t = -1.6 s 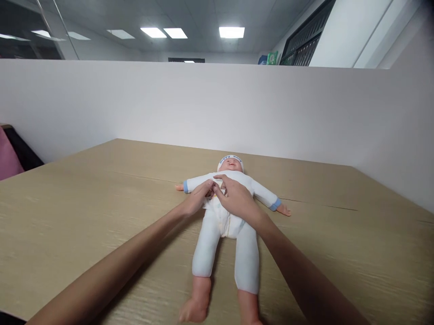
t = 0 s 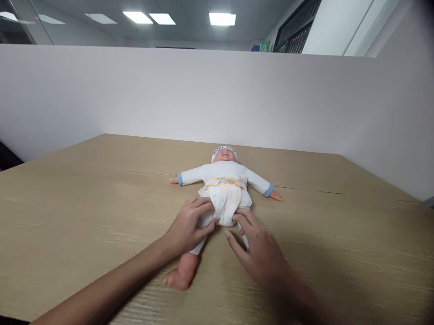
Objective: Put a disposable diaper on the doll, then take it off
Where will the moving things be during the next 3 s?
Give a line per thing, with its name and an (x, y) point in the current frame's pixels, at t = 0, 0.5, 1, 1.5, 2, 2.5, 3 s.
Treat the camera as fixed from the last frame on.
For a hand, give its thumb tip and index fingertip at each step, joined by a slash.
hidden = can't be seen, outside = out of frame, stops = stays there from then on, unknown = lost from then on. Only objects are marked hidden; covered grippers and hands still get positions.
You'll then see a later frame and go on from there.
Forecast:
left hand: (218, 219)/(214, 220) (218, 215)/(205, 207) (218, 214)/(216, 213) (216, 210)/(215, 208) (221, 215)/(223, 212) (217, 210)/(212, 212) (196, 192)/(194, 192)
right hand: (230, 231)/(228, 223) (235, 222)/(236, 219) (233, 227)/(232, 223) (236, 216)/(245, 212) (234, 220)/(237, 222) (240, 215)/(243, 218) (263, 198)/(263, 194)

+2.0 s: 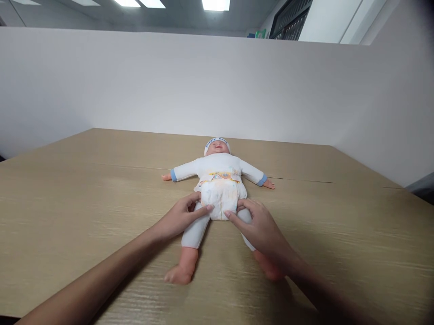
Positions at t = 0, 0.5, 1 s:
left hand: (216, 206)/(217, 203) (211, 201)/(206, 204) (190, 185)/(188, 185)
right hand: (229, 211)/(232, 212) (234, 206)/(237, 208) (257, 189)/(257, 185)

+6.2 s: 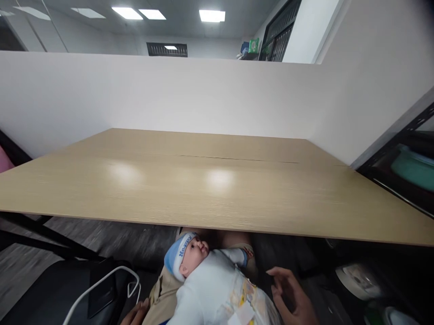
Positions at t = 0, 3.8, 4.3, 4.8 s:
baby doll in white outfit: (216, 291) (205, 284) (191, 296) (211, 294)
left hand: (204, 237)/(207, 243) (241, 315)/(265, 323) outside unknown
right hand: (268, 289)/(263, 277) (265, 251)/(262, 244) (209, 268)/(200, 258) (237, 252)/(227, 228)

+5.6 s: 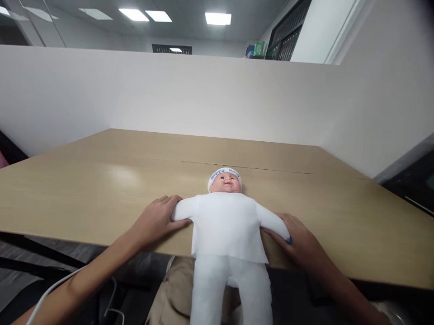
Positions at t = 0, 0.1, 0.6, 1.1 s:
baby doll in white outfit: (229, 242) (226, 229) (224, 193) (220, 173)
left hand: (189, 220)/(182, 207) (191, 209)/(183, 202) (198, 179)/(188, 176) (195, 161)/(188, 155)
right hand: (269, 229)/(270, 222) (264, 218)/(264, 212) (254, 188)/(253, 184) (244, 167)/(249, 166)

